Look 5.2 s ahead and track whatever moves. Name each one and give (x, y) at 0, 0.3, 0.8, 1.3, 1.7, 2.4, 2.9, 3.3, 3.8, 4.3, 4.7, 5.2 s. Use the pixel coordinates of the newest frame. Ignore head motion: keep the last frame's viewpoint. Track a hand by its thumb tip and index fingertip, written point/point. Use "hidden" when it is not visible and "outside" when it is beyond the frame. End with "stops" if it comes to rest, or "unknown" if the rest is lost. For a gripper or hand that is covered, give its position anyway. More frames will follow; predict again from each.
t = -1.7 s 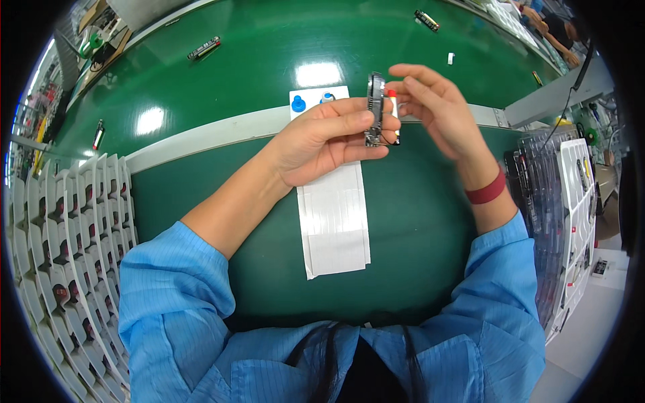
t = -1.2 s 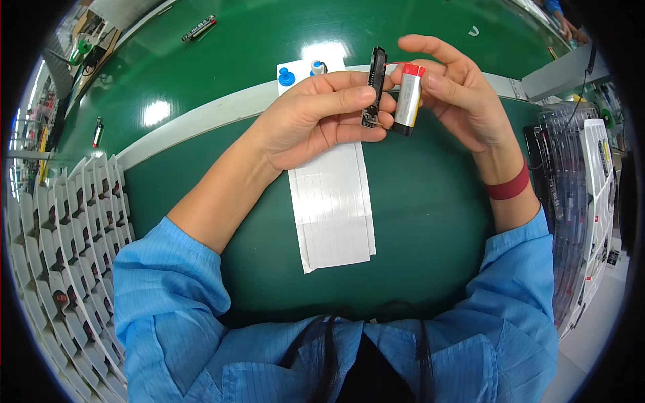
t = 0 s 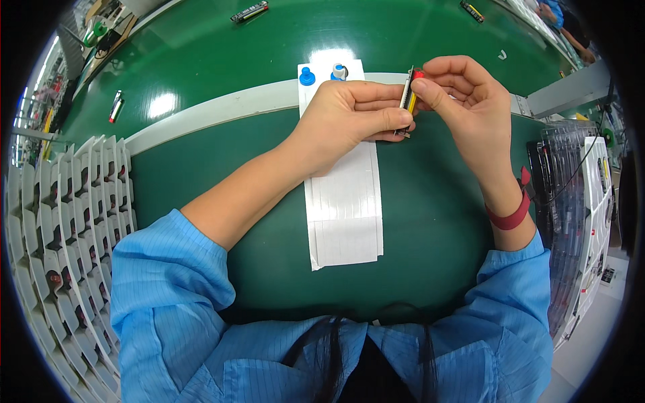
circuit board with wired red-tipped battery: (409, 99) (435, 88) (437, 30) (512, 69) stops
circuit board with wired red-tipped battery: (116, 107) (116, 107) (116, 107) (116, 107) (138, 92) (220, 55) (238, 63) (232, 54) (254, 128) (290, 117) (320, 81) (325, 94)
small white adhesive strip: hidden hidden hidden hidden hidden hidden hidden hidden hidden outside (382, 43) (348, 81)
left hand: (409, 116)/(412, 95) (412, 129)/(414, 95) (423, 123)/(414, 76) (418, 136)/(428, 131) (151, 65)/(139, 68) (251, 40)/(252, 30) (258, 53)/(258, 36) (280, 42)/(280, 31) (299, 81)/(295, 75) (342, 70)/(344, 67) (349, 71)/(361, 62) (334, 69)/(358, 80)
right hand: (419, 83)/(425, 69) (419, 80)/(426, 65) (456, 43)/(456, 34) (467, 106)/(466, 100) (454, 125)/(455, 121) (370, 104)/(364, 86) (368, 97)/(367, 83) (394, 103)/(392, 79) (376, 94)/(372, 80) (433, 105)/(464, 46) (374, 68)/(382, 15) (389, 58)/(392, 46)

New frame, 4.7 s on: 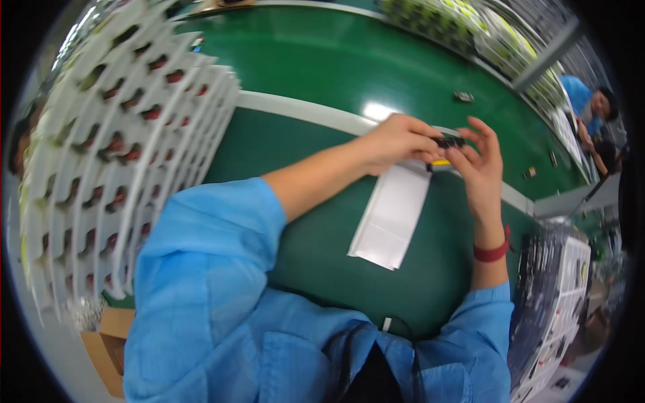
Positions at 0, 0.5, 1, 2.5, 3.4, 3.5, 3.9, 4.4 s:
circuit board with wired red-tipped battery: (444, 149) (437, 155) (438, 156) (442, 164) (445, 165) (444, 165) (446, 152) (446, 151)
small white adhesive strip: (472, 144) (440, 152) (439, 154) (444, 162) (450, 158) (448, 159) (477, 143) (519, 184)
left hand: (437, 145)/(443, 142) (428, 139)/(435, 152) (429, 142)/(436, 154) (442, 163)/(448, 167) (441, 162)/(445, 168) (442, 162)/(445, 168) (439, 151)/(445, 158) (426, 131)/(440, 137)
right hand: (452, 151)/(469, 120) (462, 148)/(466, 141) (456, 148)/(462, 143) (457, 152)/(465, 143) (458, 155)/(468, 145) (459, 153)/(470, 143) (483, 150)/(490, 144) (465, 152)/(461, 124)

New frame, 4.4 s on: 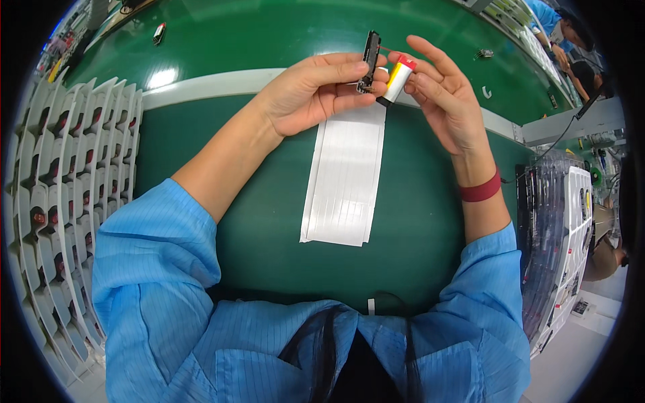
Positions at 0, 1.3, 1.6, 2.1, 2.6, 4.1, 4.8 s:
circuit board with wired red-tipped battery: (384, 73) (391, 88) (393, 84) (398, 88) (395, 76) (399, 55) (399, 55)
circuit board with wired red-tipped battery: hidden hidden hidden hidden hidden (565, 261) (568, 246)
left hand: (358, 58)/(382, 62) (389, 101)/(396, 86) (387, 102)/(396, 82) (391, 102)/(402, 86) (402, 104)/(404, 100) (391, 131)/(388, 126) (388, 122)/(386, 118)
right hand: (420, 73)/(407, 40) (402, 73)/(423, 68) (404, 74)/(427, 70) (403, 72)/(429, 70) (405, 70)/(412, 52) (574, 262)/(574, 257) (568, 251)/(571, 251)

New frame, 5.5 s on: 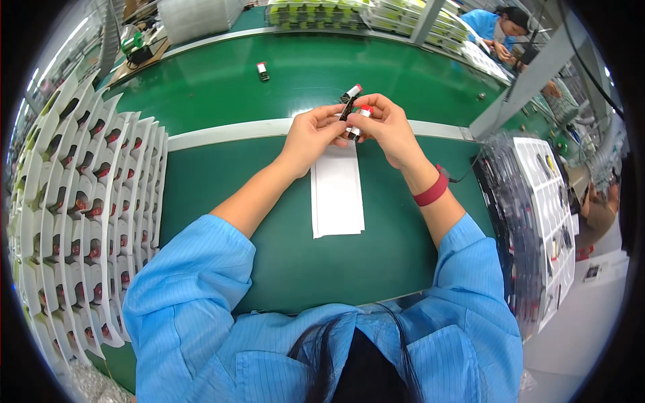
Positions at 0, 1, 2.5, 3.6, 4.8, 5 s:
circuit board with wired red-tipped battery: (353, 118) (324, 103) (347, 129) (347, 129) (354, 142) (361, 132)
small white adhesive strip: hidden hidden (351, 124) (352, 124) (356, 138) (362, 123)
left hand: (347, 124)/(349, 108) (312, 104)/(320, 99) (339, 118)/(351, 124) (341, 119)/(351, 125) (351, 133)/(362, 140) (362, 127)/(369, 130)
right hand: (354, 117)/(356, 108) (346, 135)/(345, 122) (367, 115)/(375, 106) (368, 115)/(374, 108) (368, 123)/(368, 109) (367, 116)/(372, 101)

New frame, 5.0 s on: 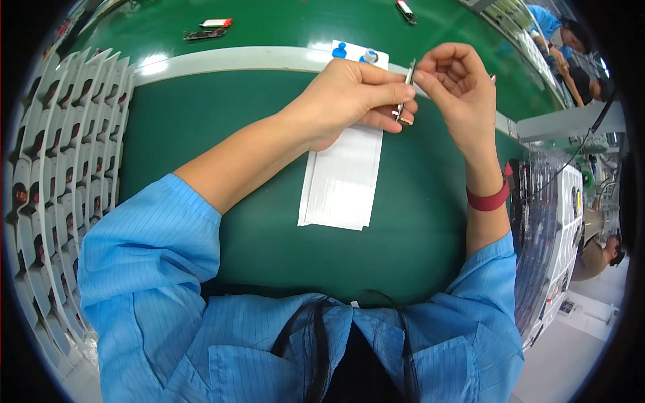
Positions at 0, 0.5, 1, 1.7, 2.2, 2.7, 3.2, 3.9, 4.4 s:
circuit board with wired red-tipped battery: (405, 93) (400, 100) (396, 97) (393, 97) (390, 91) (397, 84) (398, 100) (404, 80) (397, 75)
small white adhesive strip: (409, 80) (405, 92) (401, 87) (394, 90) (400, 86) (401, 76) (406, 96) (492, 93) (538, 98)
left hand: (412, 87)/(415, 92) (406, 88)/(409, 101) (403, 85)/(406, 101) (400, 77)/(404, 96) (391, 77)/(399, 93) (399, 76)/(406, 91) (402, 86)/(407, 100) (393, 64)/(407, 76) (384, 68)/(398, 65)
right hand: (420, 73)/(430, 56) (422, 81)/(430, 68) (423, 77)/(431, 66) (418, 81)/(423, 67) (417, 79)/(426, 59) (413, 74)/(426, 62) (423, 76)/(432, 69) (468, 67)/(476, 54) (416, 76)/(411, 61)

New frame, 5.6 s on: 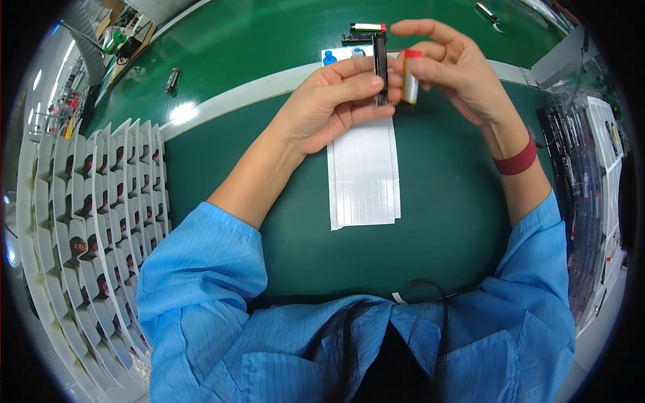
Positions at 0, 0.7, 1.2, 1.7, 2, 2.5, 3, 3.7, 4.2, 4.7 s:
circuit board with wired red-tipped battery: (395, 74) (394, 70) (394, 72) (394, 75) (344, 10) (329, 14) (307, 23) stops
circuit board with wired red-tipped battery: (363, 33) (363, 33) (363, 33) (363, 33) (363, 33) (414, 31) (320, 93) (320, 142) (348, 95) (346, 97)
left hand: (377, 75)/(396, 65) (389, 84)/(392, 64) (392, 88)/(395, 67) (400, 98)/(406, 91) (347, 30)/(336, 18) (340, 9)/outside (335, 76)/(346, 79) (357, 120)/(375, 112) (347, 69)/(367, 72) (350, 70)/(369, 75)
right hand: (412, 67)/(392, 33) (399, 57)/(399, 36) (397, 59)/(399, 37) (402, 66)/(404, 48) (450, 27)/(450, 26) (434, 34)/(434, 25) (373, 90)/(369, 77) (390, 85)/(383, 77) (389, 62)/(397, 54) (387, 69)/(396, 63)

